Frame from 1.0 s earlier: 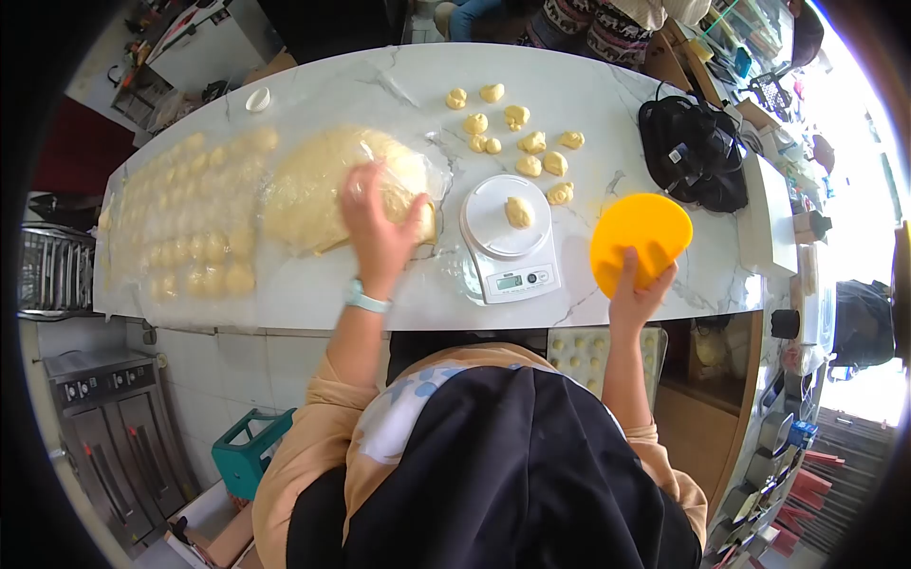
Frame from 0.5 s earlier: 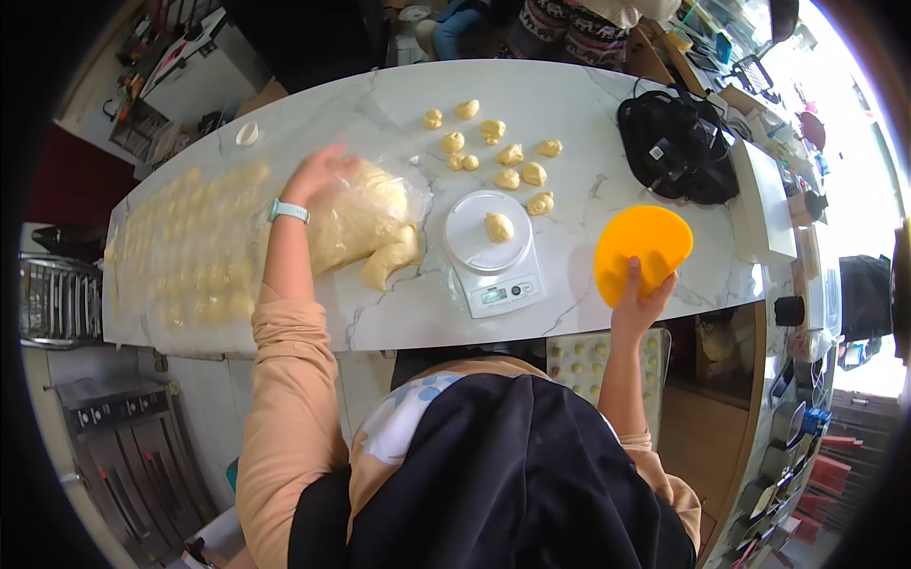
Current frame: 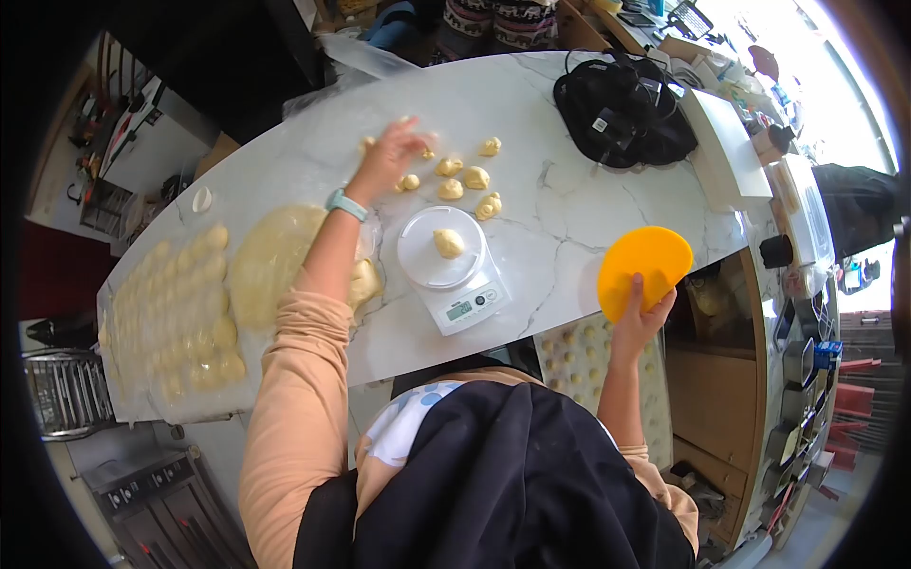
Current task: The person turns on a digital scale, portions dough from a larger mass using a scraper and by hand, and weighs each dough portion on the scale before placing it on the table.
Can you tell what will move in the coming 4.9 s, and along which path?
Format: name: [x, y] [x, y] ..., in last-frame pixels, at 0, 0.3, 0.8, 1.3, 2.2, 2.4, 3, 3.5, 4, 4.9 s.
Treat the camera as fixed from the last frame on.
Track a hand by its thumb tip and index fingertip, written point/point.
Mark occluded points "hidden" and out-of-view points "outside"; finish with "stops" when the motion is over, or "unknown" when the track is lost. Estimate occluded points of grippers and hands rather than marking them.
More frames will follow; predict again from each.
yellow plastic dough scraper: [643, 272] [648, 274] [594, 200] [541, 168] [519, 235] [483, 236] [387, 338] [556, 396] [577, 437] [560, 282]
small dough portion: [448, 243] [448, 243] [448, 243] [448, 243] [441, 280] [387, 319] [333, 351] [394, 280] stops
clear plastic sheet: [364, 94] [433, 130] [427, 164] stops
left hand: [420, 148]/[427, 134] [452, 166]/[452, 147] [366, 293]/[365, 290] [389, 319]/[378, 301] [424, 294]/[443, 266] [390, 329]/[384, 308] [335, 356]/[328, 344] [302, 407]/[297, 399] [255, 555]/[257, 552] [329, 499]/[341, 480]
right hand: [641, 276]/[656, 272] [645, 279]/[661, 275] [591, 208]/[610, 198] [539, 175]/[547, 163] [531, 236]/[528, 220] [491, 246]/[489, 223] [401, 357]/[401, 339] [553, 413]/[569, 399] [573, 451]/[590, 439] [562, 302]/[577, 280]

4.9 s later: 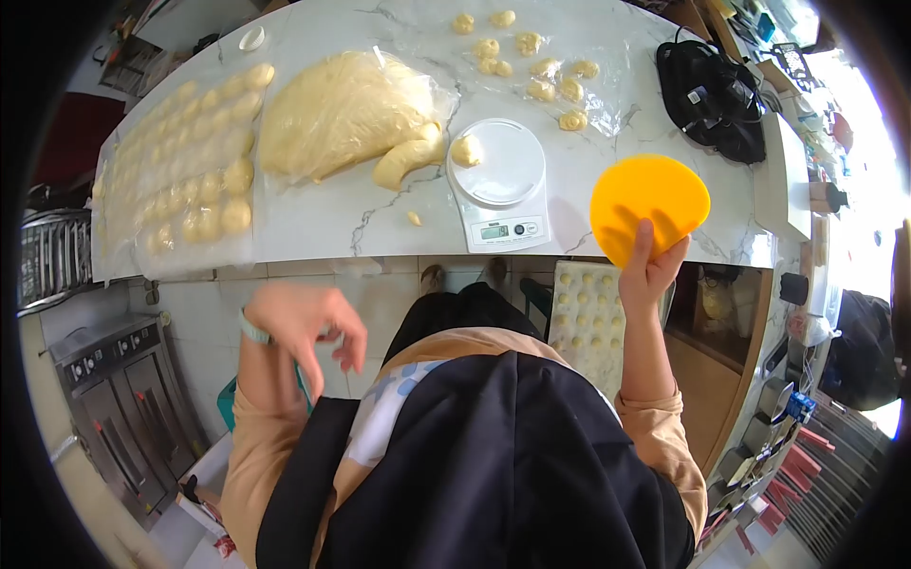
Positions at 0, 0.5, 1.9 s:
yellow plastic dough scraper: [649, 208] [669, 207] [576, 246]
left hand: [334, 380]/[353, 358] [479, 174]/[490, 146] [392, 225]/[388, 216]
right hand: [648, 226]/[662, 213] [672, 221]/[679, 212] [568, 260]/[595, 252]

